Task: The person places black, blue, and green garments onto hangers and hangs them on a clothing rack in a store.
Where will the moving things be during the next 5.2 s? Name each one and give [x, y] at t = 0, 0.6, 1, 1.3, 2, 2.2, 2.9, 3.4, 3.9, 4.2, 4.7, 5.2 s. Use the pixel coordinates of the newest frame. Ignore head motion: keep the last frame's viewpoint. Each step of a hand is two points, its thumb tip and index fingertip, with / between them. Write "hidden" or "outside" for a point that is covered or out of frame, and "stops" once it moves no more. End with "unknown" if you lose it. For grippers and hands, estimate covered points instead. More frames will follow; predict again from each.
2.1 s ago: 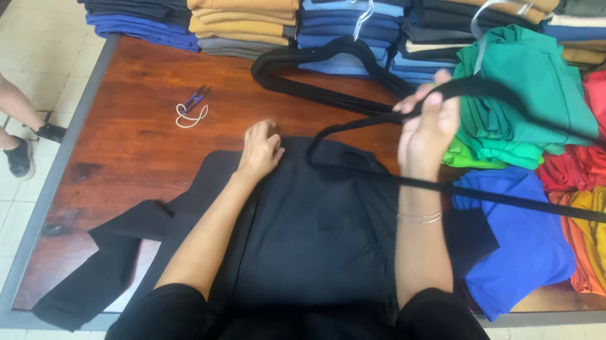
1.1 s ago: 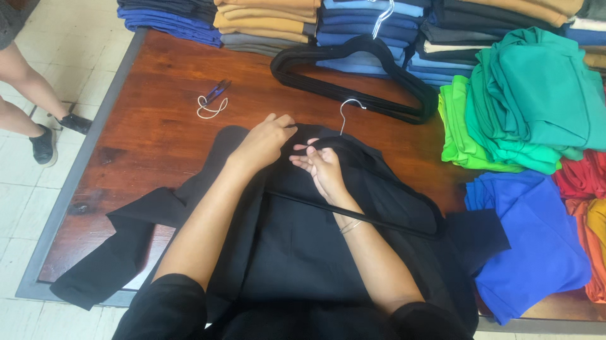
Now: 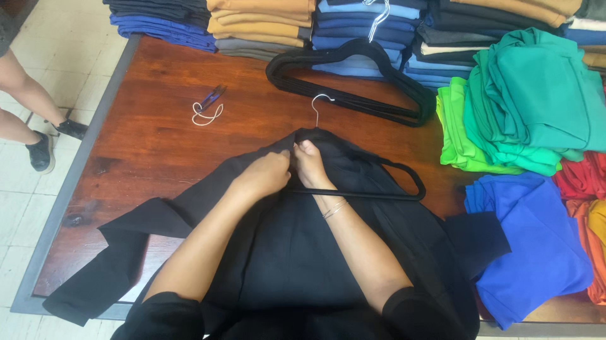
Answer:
black velvet hanger with metal hook: [316, 142] [315, 140] [307, 134] [313, 133] [327, 153] [322, 147] [312, 141] [313, 143] [314, 134] [316, 137] [312, 131] [309, 140]
black blazer: [298, 236] [299, 235] [301, 228] [316, 235] [328, 245] [323, 245] [305, 234] [306, 234] [309, 229] [307, 230] [308, 226] [301, 229]
left hand: [290, 171]/[287, 154] [275, 124]/[281, 117] [290, 142]/[275, 143] [293, 144]/[276, 146] [302, 161]/[297, 142] [298, 157]/[292, 138] [292, 152]/[284, 134] [307, 148]/[302, 135] [306, 139]/[300, 128] [309, 144]/[306, 129] [304, 137]/[304, 119] [305, 147]/[309, 128]
right hand: [293, 146]/[291, 141] [291, 144]/[289, 144] [330, 158]/[329, 142] [377, 179]/[387, 172] [455, 199]/[451, 188] [458, 210]/[448, 197] [340, 237]/[342, 212] [352, 147]/[358, 143] [372, 165]/[370, 160] [344, 162]/[348, 137] [360, 162]/[349, 141] [346, 220]/[358, 179]

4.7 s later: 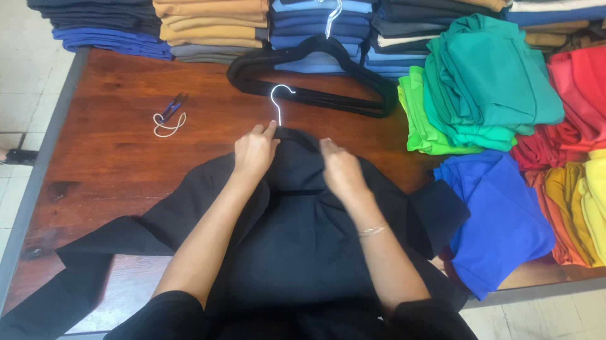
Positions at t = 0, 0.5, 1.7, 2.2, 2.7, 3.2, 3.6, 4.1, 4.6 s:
black velvet hanger with metal hook: [282, 135] [281, 144] [275, 146] [279, 153] [276, 151] [283, 135] [346, 241] [400, 309] outside
black blazer: [289, 231] [282, 235] [289, 245] [278, 245] [273, 241] [288, 242] [339, 307] outside outside
left hand: [275, 142]/[273, 124] [278, 151]/[279, 132] [320, 162]/[332, 152] [307, 176]/[313, 182] [264, 166]/[252, 142] [267, 148]/[252, 129] [305, 270]/[300, 263] outside outside
right hand: [334, 161]/[321, 142] [326, 220]/[334, 178] [375, 241]/[378, 224] [304, 295]/[306, 291] [323, 163]/[321, 156] [346, 168]/[346, 160] [411, 243]/[438, 226] outside/[553, 326] outside

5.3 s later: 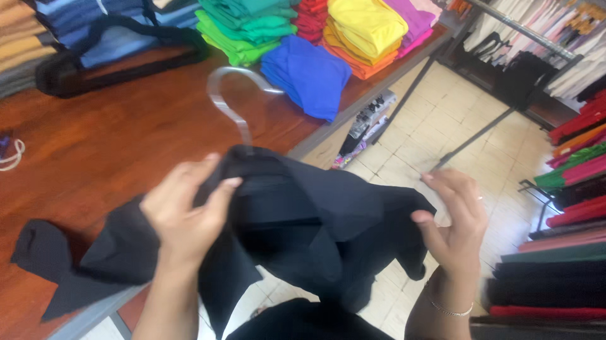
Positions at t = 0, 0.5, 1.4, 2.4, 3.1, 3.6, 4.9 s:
black velvet hanger with metal hook: [250, 165] [396, 194] [490, 181] [460, 193] [462, 223] [531, 326] outside
black blazer: [289, 227] [368, 226] [422, 224] [417, 218] [428, 248] [437, 297] outside
left hand: [233, 171]/[215, 157] [364, 198]/[363, 187] [381, 177]/[387, 166] [387, 177]/[390, 177] [387, 188]/[380, 182] [362, 187]/[357, 187] outside
right hand: [417, 218]/[420, 186] [388, 200]/[398, 182] [458, 186]/[485, 189] [445, 194]/[461, 191] [453, 228]/[472, 231] [522, 324]/outside outside

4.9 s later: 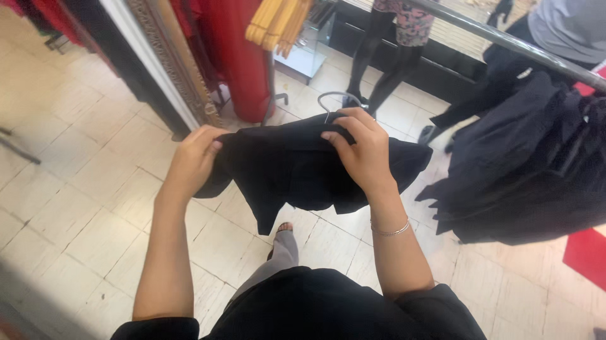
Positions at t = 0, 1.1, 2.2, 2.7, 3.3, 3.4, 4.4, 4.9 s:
black velvet hanger with metal hook: [327, 127] [446, 26] [544, 9] [536, 15] [531, 23] [529, 21] [508, 25] [480, 33]
black blazer: [303, 168] [405, 71] [452, 60] [445, 77] [459, 63] [455, 64] [455, 53] [451, 66]
left hand: [223, 141]/[224, 129] [382, 101]/[389, 87] [360, 83]/[363, 75] [305, 111]/[306, 110] [381, 58]/[384, 49] [376, 56]/[376, 50] [418, 37]/[420, 32] [444, 50]/[450, 30]
right hand: [321, 132]/[333, 126] [437, 33]/[449, 31] [521, 17]/[534, 18] [519, 20]/[532, 20] [510, 32]/[522, 33] [510, 30]/[521, 30] [496, 29]/[503, 24] [476, 37]/[484, 29]

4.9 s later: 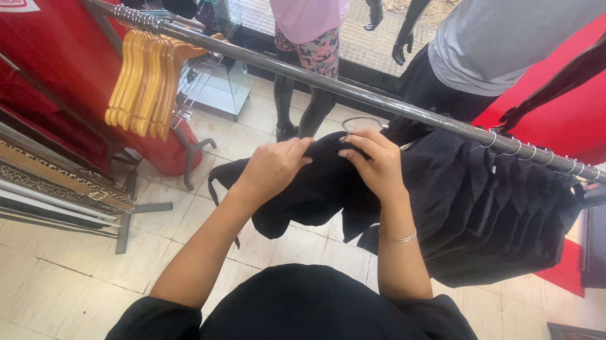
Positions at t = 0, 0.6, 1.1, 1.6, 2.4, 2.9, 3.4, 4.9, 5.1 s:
black velvet hanger with metal hook: [343, 142] [317, 122] [287, 110] [334, 133] [449, 103] [443, 101] [365, 159] [447, 149] [446, 150]
black blazer: [317, 184] [318, 160] [300, 159] [318, 178] [366, 172] [344, 163] [332, 202] [422, 192] [421, 193]
left hand: [308, 162]/[310, 139] [301, 152]/[291, 142] [278, 141]/[264, 133] [310, 161]/[301, 153] [249, 209]/[256, 206] [267, 220]/[268, 219] [284, 238]/[287, 231] [441, 148]/[439, 146] [440, 148]/[438, 149]
right hand: [338, 149]/[344, 140] [362, 155]/[377, 138] [338, 157]/[343, 156] [332, 145]/[333, 127] [432, 111]/[446, 95] [425, 111]/[439, 101] [359, 160]/[362, 155] [430, 169]/[436, 151] [434, 168]/[440, 151]

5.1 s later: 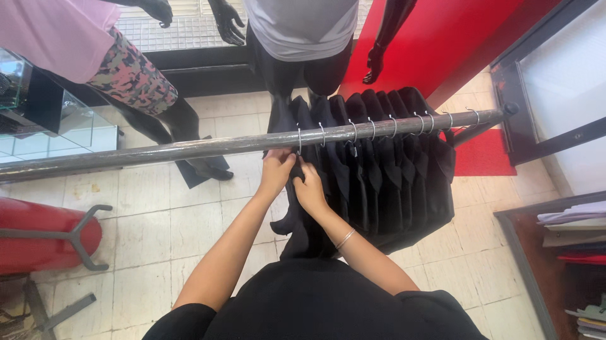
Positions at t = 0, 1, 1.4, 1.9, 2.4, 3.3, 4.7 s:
black blazer: [295, 212] [290, 185] [275, 192] hidden hidden hidden hidden
left hand: [293, 153]/[293, 153] [312, 188]/[290, 158] [238, 241]/[215, 223] outside outside outside unknown
right hand: [296, 179]/[296, 155] [311, 170]/[303, 169] [187, 283]/[184, 296] outside outside unknown

